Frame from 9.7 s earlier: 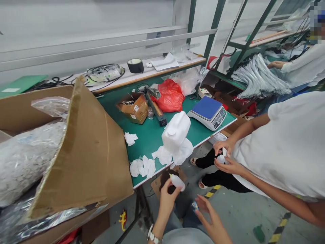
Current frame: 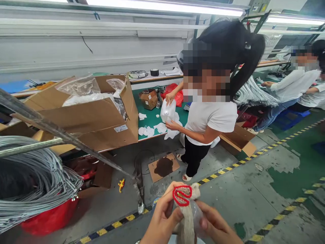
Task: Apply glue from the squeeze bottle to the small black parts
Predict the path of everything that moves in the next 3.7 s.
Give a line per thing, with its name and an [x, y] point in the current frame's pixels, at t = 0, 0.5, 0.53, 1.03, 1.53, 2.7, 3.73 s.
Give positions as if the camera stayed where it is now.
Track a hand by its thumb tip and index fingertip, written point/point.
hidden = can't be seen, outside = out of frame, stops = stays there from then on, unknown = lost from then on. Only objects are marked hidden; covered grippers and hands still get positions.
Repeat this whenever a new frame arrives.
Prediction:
small translucent squeeze bottle: hidden [205, 224] [206, 223] [209, 221] [215, 221] [211, 214] [218, 216]
off-white cotton glove with red cuff: [186, 211] [194, 221] [195, 222] [204, 222] [201, 218] [174, 197] [176, 198]
left hand: [186, 210]/[195, 197] [187, 214]/[192, 199] [188, 213]/[192, 198] [203, 214]/[206, 208] [203, 211]/[206, 201] [170, 183]/[170, 178] [175, 185]/[177, 182]

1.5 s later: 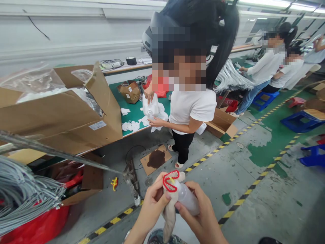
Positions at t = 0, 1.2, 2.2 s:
small translucent squeeze bottle: [187, 198] [186, 192] [195, 193]
off-white cotton glove with red cuff: [171, 199] [150, 185] [154, 186]
left hand: [172, 191]/[179, 182] [145, 173]/[148, 168] [152, 174]/[156, 170]
right hand: [177, 201]/[180, 190] [182, 198]/[181, 182] [192, 196]/[192, 189]

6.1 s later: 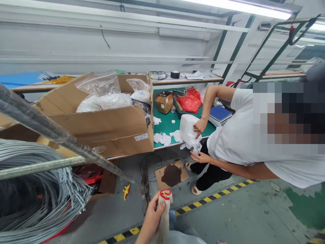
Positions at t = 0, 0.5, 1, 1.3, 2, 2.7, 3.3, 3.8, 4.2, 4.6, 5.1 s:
small translucent squeeze bottle: [208, 221] [205, 219] [202, 216] [200, 211] [199, 208] [197, 210] [198, 210] [197, 211] [196, 212] [195, 213] [194, 216]
off-white cotton glove with red cuff: [164, 213] [169, 212] [171, 213] [166, 208] [171, 206] [171, 212] [172, 211] [172, 212] [173, 213] [173, 214] [171, 217]
left hand: [165, 200]/[166, 192] [171, 199]/[172, 192] [172, 200]/[172, 193] [167, 193]/[169, 189] [171, 191]/[173, 185] [170, 196]/[172, 190] [172, 195]/[173, 190] [172, 195]/[172, 190] [172, 196]/[173, 191] [172, 197]/[173, 192] [171, 200]/[171, 194]

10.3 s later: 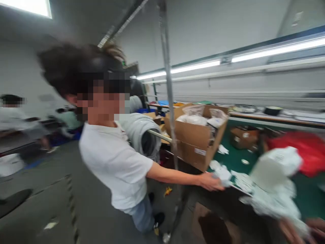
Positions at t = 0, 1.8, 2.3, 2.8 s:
off-white cotton glove with red cuff: hidden [220, 227] [214, 223] hidden
left hand: [224, 171]/[229, 171] [220, 217]/[221, 218] [210, 181]/[213, 183] unknown

